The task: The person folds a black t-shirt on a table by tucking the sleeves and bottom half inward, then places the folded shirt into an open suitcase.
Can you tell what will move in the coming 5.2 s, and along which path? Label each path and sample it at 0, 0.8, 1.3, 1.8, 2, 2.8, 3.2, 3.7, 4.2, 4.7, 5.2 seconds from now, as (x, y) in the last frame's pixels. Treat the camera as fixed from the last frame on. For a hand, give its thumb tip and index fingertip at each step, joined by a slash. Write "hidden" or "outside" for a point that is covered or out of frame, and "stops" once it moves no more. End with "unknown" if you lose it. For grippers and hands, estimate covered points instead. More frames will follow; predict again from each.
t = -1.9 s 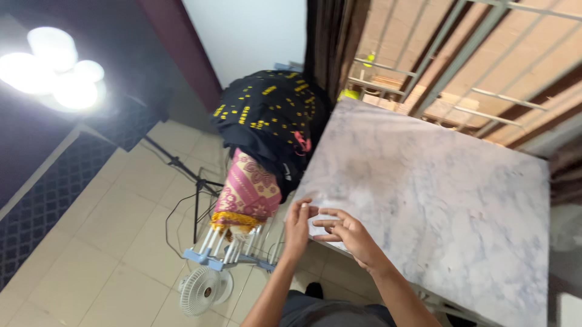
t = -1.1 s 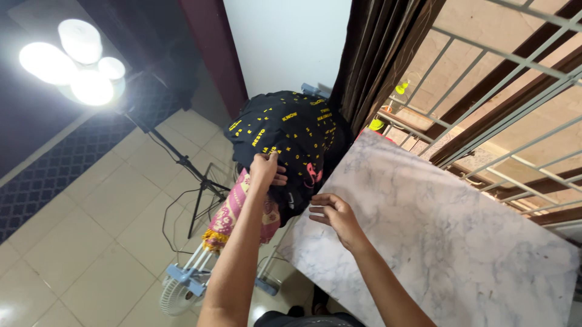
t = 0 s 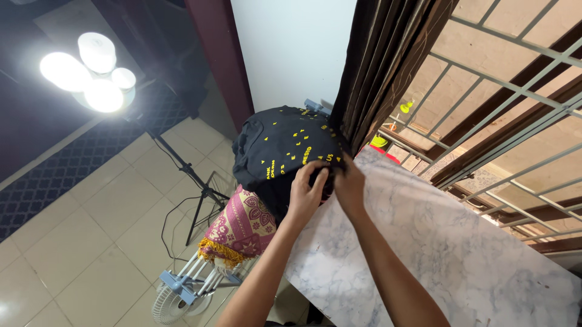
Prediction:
black t-shirt with pink print and yellow lettering: (289, 145) (380, 265) outside outside outside outside outside outside outside outside outside
left hand: (325, 170)/(324, 164) (323, 187)/(312, 170) (409, 222)/(418, 213) outside outside/(434, 304) (398, 281)/(398, 273) (437, 262)/(439, 260) (485, 322)/(486, 288) (435, 325)/(428, 305) (384, 281)/(382, 270) (417, 227)/(422, 214)
right hand: (338, 164)/(340, 148) (440, 240)/(444, 227) outside/(461, 298) outside outside outside outside outside outside outside outside

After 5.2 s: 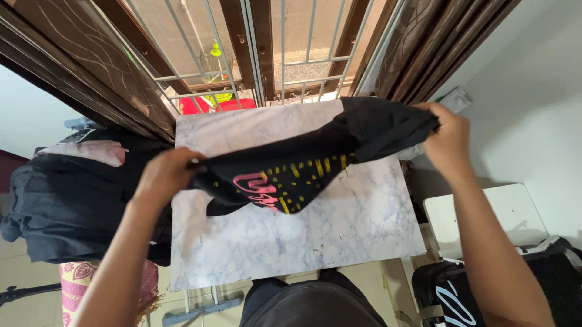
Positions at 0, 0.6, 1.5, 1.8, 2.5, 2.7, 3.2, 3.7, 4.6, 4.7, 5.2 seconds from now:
black t-shirt with pink print and yellow lettering: (293, 168) (290, 196) (280, 139) (264, 48) (277, 150) (281, 155) (285, 171) (285, 176) (284, 179) stops
left hand: (209, 171)/(206, 158) (220, 243)/(217, 233) (170, 102)/(172, 97) (95, 23)/outside (190, 208)/(200, 194) (176, 218)/(190, 201) (192, 265)/(209, 241) (189, 278)/(207, 251) (258, 266)/(264, 253) (248, 270)/(254, 258) (244, 252)/(228, 232)
right hand: (416, 122)/(413, 110) (387, 235)/(380, 217) (375, 95)/(379, 93) (409, 0)/outside (378, 191)/(372, 183) (387, 201)/(383, 193) (391, 243)/(384, 238) (394, 250)/(379, 243) (356, 272)/(352, 263) (362, 309)/(354, 304) (346, 235)/(354, 213)

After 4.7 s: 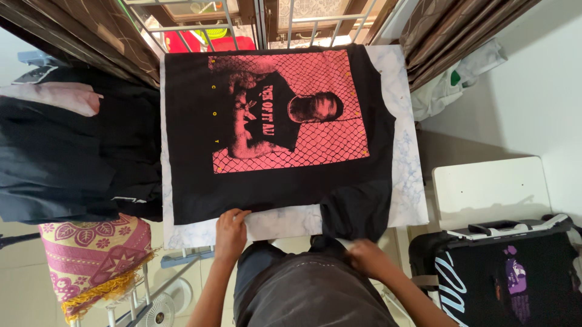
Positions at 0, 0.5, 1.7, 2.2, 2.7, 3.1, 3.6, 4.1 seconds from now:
left hand: (242, 223)/(248, 212) (238, 205)/(220, 185) (284, 192)/(273, 169) (197, 211)/(176, 196) (261, 180)/(253, 157) (195, 191)/(180, 173) (268, 203)/(257, 181) (308, 223)/(305, 212)
right hand: (355, 260)/(346, 256) (344, 191)/(354, 169) (298, 211)/(306, 177) (286, 218)/(293, 177) (284, 218)/(290, 177) (284, 218)/(290, 177) (290, 209)/(295, 182) (399, 212)/(417, 201)

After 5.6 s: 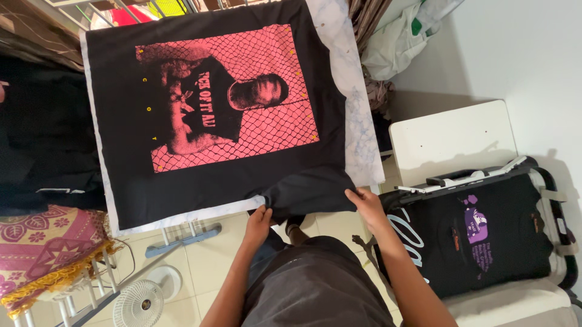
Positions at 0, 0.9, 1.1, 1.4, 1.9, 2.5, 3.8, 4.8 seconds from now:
black t-shirt with pink print and yellow lettering: (216, 111) (215, 108) (216, 107) (218, 112) (219, 108) (223, 110) (223, 110) (212, 90)
left hand: (270, 210)/(272, 213) (279, 206)/(285, 193) (280, 207)/(280, 202) (282, 189)/(271, 163) (282, 187)/(260, 157) (261, 149)/(254, 137) (235, 71)/(228, 51) (127, 26)/(121, 21)
right hand: (346, 192)/(347, 197) (319, 199)/(315, 178) (339, 193)/(348, 174) (306, 173)/(312, 151) (311, 161)/(320, 137) (338, 135)/(354, 115) (289, 12)/outside outside

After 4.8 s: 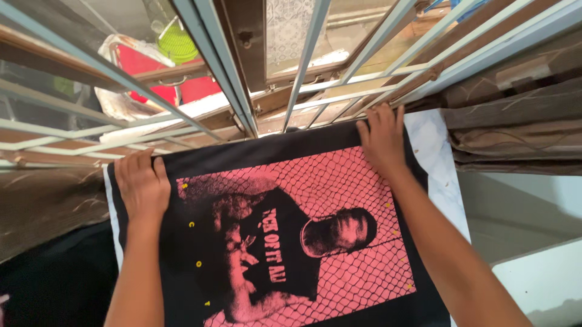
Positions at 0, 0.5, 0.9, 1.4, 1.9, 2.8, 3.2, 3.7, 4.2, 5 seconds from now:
black t-shirt with pink print and yellow lettering: (273, 241) (287, 256) stops
left hand: (161, 159)/(151, 149) (177, 194)/(148, 174) (244, 219)/(239, 197) (269, 236)/(256, 209) (294, 238)/(280, 213) (301, 235)/(288, 211) (213, 261)/(191, 241) (281, 244)/(264, 217) (148, 225)/(110, 215) (267, 272)/(257, 251)
right hand: (357, 123)/(366, 109) (380, 131)/(397, 109) (356, 189)/(350, 168) (403, 209)/(414, 182) (421, 201)/(436, 176) (329, 235)/(334, 209) (331, 237)/(332, 211) (330, 241)/(330, 213) (329, 239)/(329, 213) (335, 241)/(337, 213)

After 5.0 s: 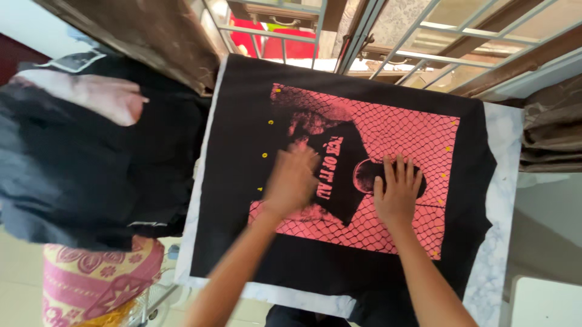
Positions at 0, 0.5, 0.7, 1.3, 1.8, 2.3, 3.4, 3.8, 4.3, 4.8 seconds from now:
black t-shirt with pink print and yellow lettering: (340, 182) (349, 192) (340, 192) (344, 201) (341, 202) (339, 206) (335, 217) (337, 214) (339, 216) (342, 228)
left hand: (308, 186)/(305, 168) (216, 198)/(193, 180) (252, 225)/(240, 202) (246, 253)/(233, 229) (244, 261)/(230, 238) (333, 315)/(338, 287) (254, 303)/(263, 291) (207, 295)/(212, 286) (199, 294)/(206, 284) (194, 302)/(201, 294)
right hand: (377, 178)/(388, 156) (417, 252)/(433, 234) (419, 269)/(438, 253) (409, 282)/(435, 266) (407, 291)/(432, 273) (378, 301)/(402, 281) (314, 308)/(313, 301) (321, 317)/(321, 307) outside/(405, 319) outside

